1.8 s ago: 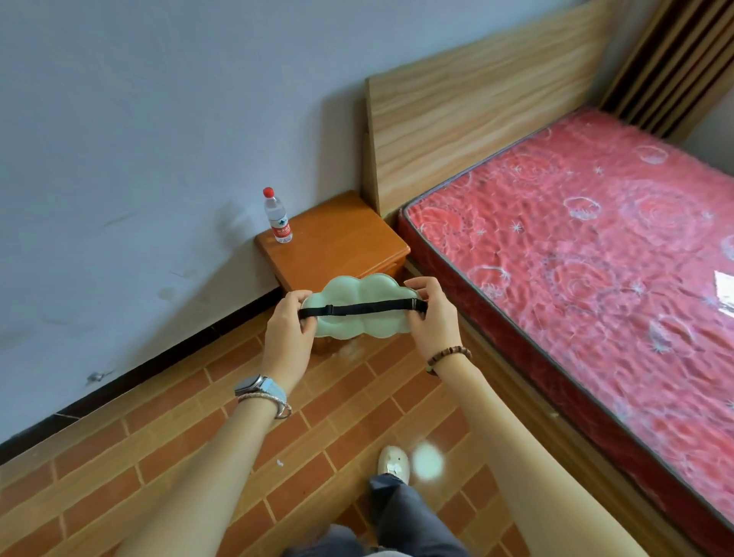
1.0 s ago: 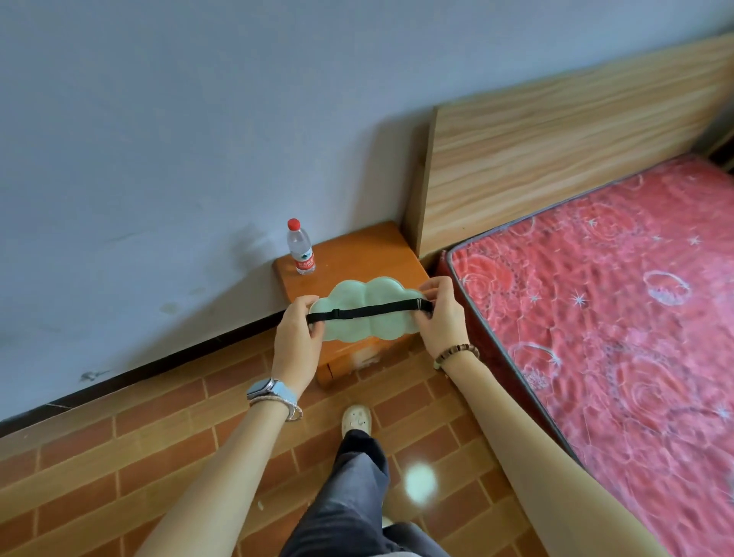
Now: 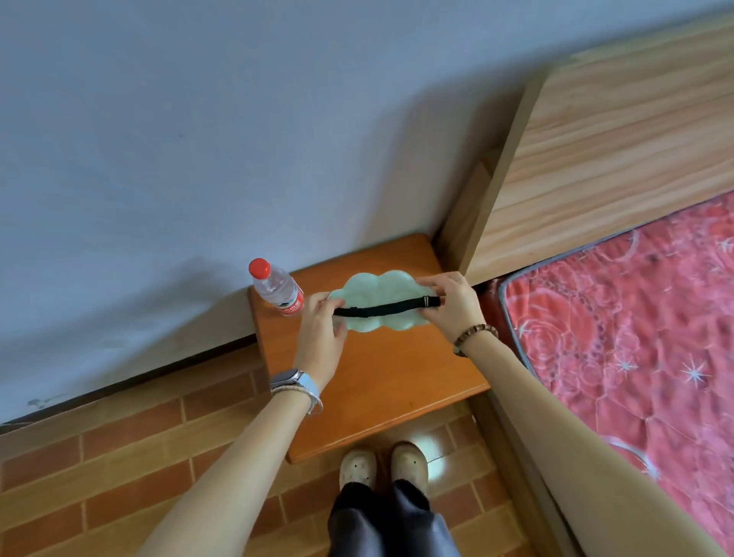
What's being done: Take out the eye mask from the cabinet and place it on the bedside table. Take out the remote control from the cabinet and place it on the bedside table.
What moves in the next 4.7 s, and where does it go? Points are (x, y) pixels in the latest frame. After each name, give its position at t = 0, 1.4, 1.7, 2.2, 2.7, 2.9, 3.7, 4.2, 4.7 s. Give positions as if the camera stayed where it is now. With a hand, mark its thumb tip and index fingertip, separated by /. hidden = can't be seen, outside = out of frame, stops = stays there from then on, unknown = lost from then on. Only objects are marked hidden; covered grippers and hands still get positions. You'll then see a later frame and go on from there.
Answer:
green cloud-shaped eye mask: (382, 302) (376, 287) (378, 290) (378, 290) (378, 290) (378, 290) (378, 290) hidden hidden
left hand: (339, 321)/(342, 302) (348, 307)/(342, 287) (339, 332)/(333, 320) (285, 434)/(282, 422) (89, 533)/(97, 523) outside outside unknown
right hand: (423, 308)/(419, 282) (410, 293)/(405, 278) (427, 313)/(414, 301) (410, 375)/(400, 364) (241, 431)/(243, 419) (182, 466)/(181, 455) outside unknown

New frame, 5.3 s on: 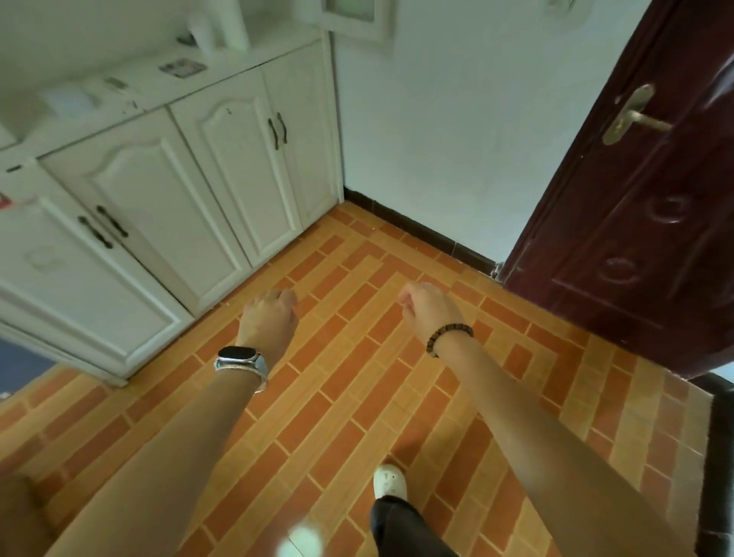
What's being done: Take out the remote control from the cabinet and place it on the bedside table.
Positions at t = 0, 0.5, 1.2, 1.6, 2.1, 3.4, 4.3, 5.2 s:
left hand: (289, 307)/(292, 301) (294, 250)/(295, 248) (276, 149)/(278, 151) (289, 121)/(291, 124) (307, 101)/(308, 104) (271, 15)/(273, 17) outside outside
right hand: (408, 302)/(402, 296) (394, 240)/(390, 236) (357, 141)/(355, 141) (360, 113)/(356, 115) (368, 90)/(363, 94) (318, 15)/(315, 16) outside outside

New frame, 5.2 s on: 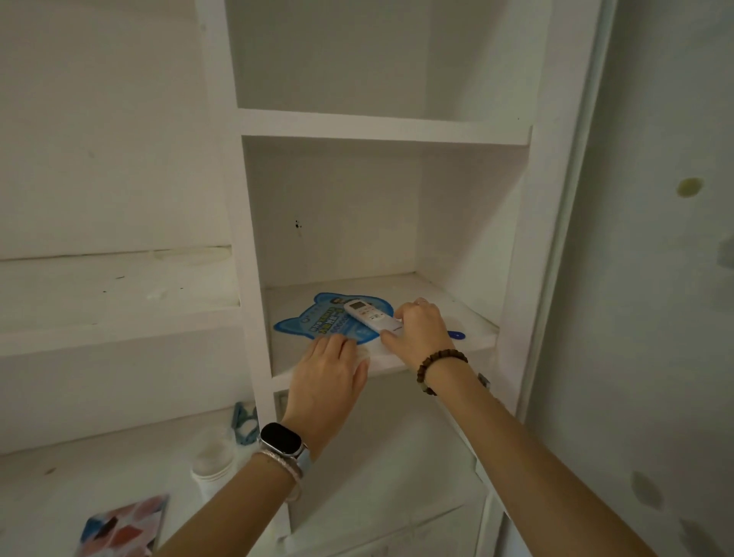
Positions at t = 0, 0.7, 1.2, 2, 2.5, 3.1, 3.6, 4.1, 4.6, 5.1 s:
white remote control: (375, 318) (380, 317) (378, 387) outside hidden hidden hidden hidden hidden hidden
left hand: (363, 356)/(350, 353) (349, 356)/(345, 338) (330, 411)/(325, 372) outside unknown
right hand: (384, 328)/(397, 314) (388, 324)/(401, 308) (393, 413)/(401, 376) outside unknown

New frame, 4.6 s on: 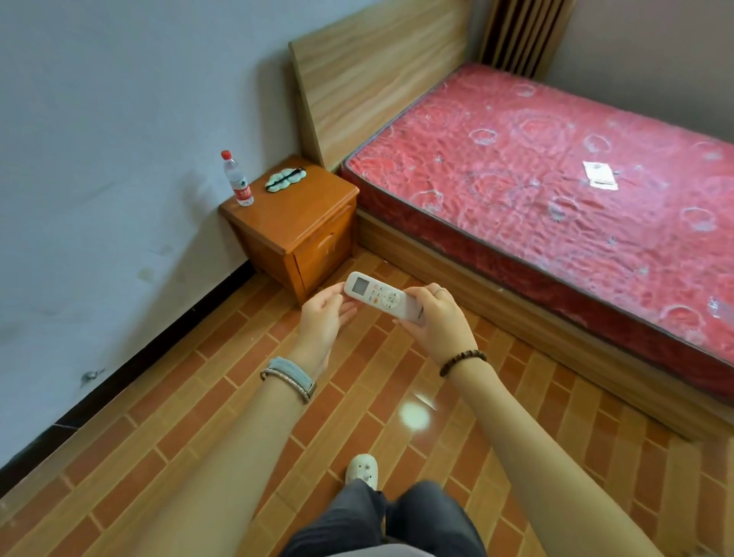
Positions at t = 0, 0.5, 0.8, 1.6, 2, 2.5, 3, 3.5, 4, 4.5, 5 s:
white remote control: (384, 297) (378, 227) (375, 188) (324, 137) (310, 116) (321, 133) (313, 174) (313, 183) (319, 176) stops
left hand: (337, 297)/(348, 284) (342, 227)/(347, 219) (346, 189)/(346, 182) (300, 137)/(300, 133) (289, 113)/(291, 108) (307, 131)/(307, 129) (305, 175)/(304, 176) (307, 187)/(307, 186) (315, 178)/(316, 177) (316, 174)/(318, 174) (313, 161)/(312, 161)
right hand: (397, 319)/(407, 292) (389, 244)/(394, 222) (388, 202)/(388, 184) (336, 148)/(337, 135) (321, 130)/(323, 119) (330, 143)/(332, 134) (320, 180)/(322, 174) (320, 191)/(323, 183) (327, 183)/(327, 177) (328, 181)/(329, 175) (328, 160)/(325, 156)

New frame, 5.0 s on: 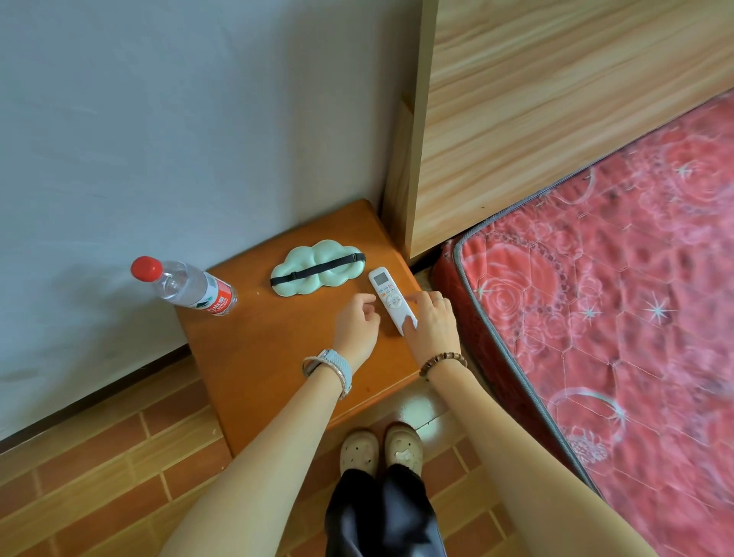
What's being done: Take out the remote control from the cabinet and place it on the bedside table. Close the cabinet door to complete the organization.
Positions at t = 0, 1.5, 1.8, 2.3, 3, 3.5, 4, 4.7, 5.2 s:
left hand: (372, 310)/(373, 296) (345, 382)/(350, 358) outside unknown
right hand: (409, 314)/(410, 293) outside/(653, 545) outside unknown

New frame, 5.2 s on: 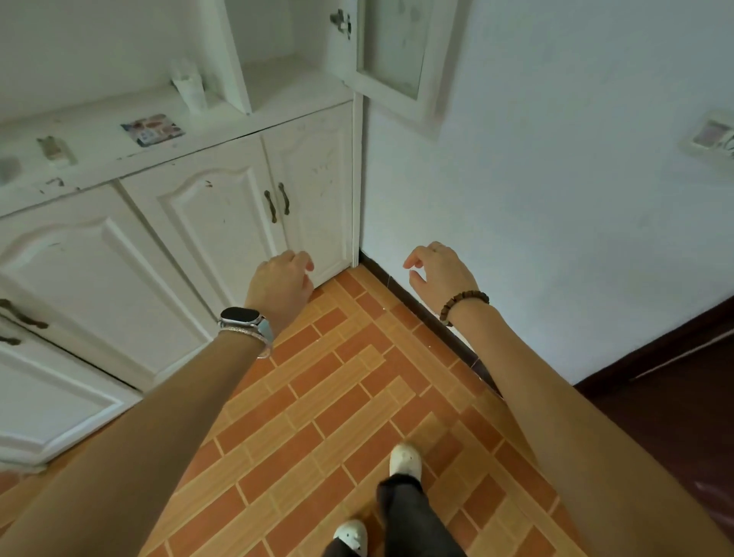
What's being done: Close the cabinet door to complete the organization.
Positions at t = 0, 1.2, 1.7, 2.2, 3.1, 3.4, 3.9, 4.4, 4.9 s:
white glass-paneled cabinet door: (399, 48) (399, 48) (399, 48) (399, 48) outside outside outside outside outside
left hand: (304, 272)/(309, 265) (306, 126)/(308, 123) (304, 51)/(309, 49) outside outside outside outside outside outside
right hand: (414, 267)/(408, 262) (377, 121)/(373, 120) (366, 38)/(362, 36) outside outside outside outside outside outside

